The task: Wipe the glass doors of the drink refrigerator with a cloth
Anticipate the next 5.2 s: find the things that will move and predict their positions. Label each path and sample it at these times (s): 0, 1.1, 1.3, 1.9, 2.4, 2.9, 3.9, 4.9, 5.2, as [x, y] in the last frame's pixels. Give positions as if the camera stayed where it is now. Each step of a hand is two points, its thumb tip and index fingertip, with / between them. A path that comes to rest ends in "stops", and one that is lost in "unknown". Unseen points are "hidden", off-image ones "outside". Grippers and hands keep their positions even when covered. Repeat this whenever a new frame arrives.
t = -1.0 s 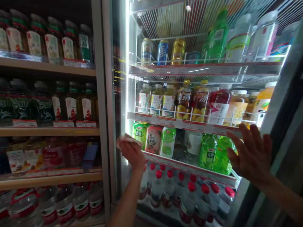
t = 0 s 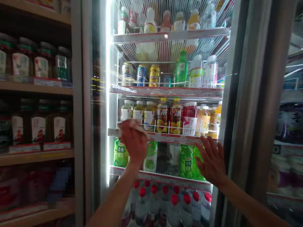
crumpled beige patterned cloth: hidden [157, 128] [114, 117] [182, 127] [169, 113] [149, 109] [122, 124] [173, 128] [142, 103]
right hand: [195, 156]/[196, 143] [204, 145]/[210, 132] [204, 144]/[210, 131] [206, 145]/[211, 131] [207, 146]/[213, 131] [207, 146]/[213, 131] [205, 145]/[211, 132] [209, 146]/[215, 132] [207, 146]/[212, 132]

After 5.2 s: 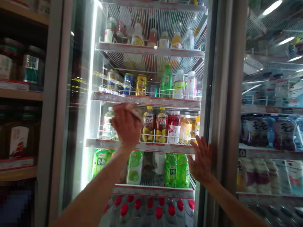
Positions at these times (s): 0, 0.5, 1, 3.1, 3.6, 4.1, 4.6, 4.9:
crumpled beige patterned cloth: [127, 113] [146, 124] [147, 147] [107, 154] [141, 143] [151, 149] [161, 153] [106, 130]
left hand: [136, 122]/[129, 111] [146, 129]/[145, 115] [144, 153]/[146, 139] [132, 161]/[124, 147] [144, 151]/[141, 138] [148, 156]/[150, 143] [158, 159]/[161, 147] [124, 137]/[116, 126]

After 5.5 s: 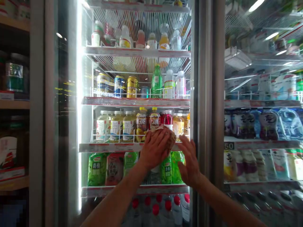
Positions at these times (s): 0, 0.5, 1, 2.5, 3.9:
crumpled beige patterned cloth: [164, 137] [176, 107] [187, 134] [170, 137] [99, 203]
left hand: [165, 146]/[167, 132] [128, 147]/[121, 134] [129, 148]/[122, 134] [109, 192]/[107, 177] outside/[66, 210]
right hand: [177, 157]/[177, 142] [168, 115]/[168, 102] [180, 145]/[180, 132] [165, 156]/[162, 142] [100, 215]/[92, 205]

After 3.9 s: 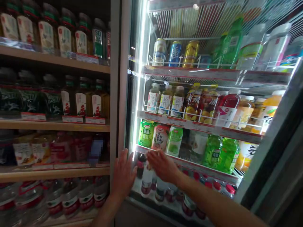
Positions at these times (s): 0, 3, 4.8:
crumpled beige patterned cloth: [153, 158] outside outside
right hand: [154, 166]/[148, 157] outside outside

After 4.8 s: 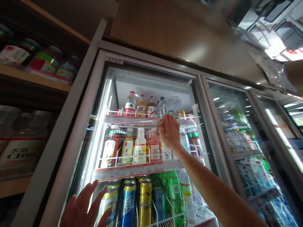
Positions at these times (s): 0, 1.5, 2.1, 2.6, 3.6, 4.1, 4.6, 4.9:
crumpled beige patterned cloth: [164, 127] [105, 157] [161, 137] [166, 157] [193, 154] [193, 151] [185, 148] [193, 150]
right hand: [167, 125]/[169, 116] [106, 159]/[102, 142] [160, 140]/[161, 127] [168, 155]/[167, 140] [185, 153]/[188, 142] [189, 153]/[194, 142] [178, 152]/[181, 139] [181, 152]/[187, 140]

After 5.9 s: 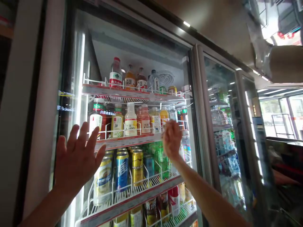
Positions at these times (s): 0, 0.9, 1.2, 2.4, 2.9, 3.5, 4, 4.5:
crumpled beige patterned cloth: [170, 130] [164, 126] [172, 112] [115, 146] [174, 118] [161, 172] [178, 146] [181, 131]
left hand: [105, 145]/[99, 127] [104, 145]/[98, 127] [103, 147]/[98, 129] [76, 177]/[73, 156] unknown
right hand: [167, 136]/[167, 124] [160, 133]/[160, 120] [164, 113]/[167, 101] [113, 158]/[106, 143] [165, 126]/[167, 116] [164, 160]/[157, 150] [173, 150]/[170, 138] [174, 141]/[175, 128]

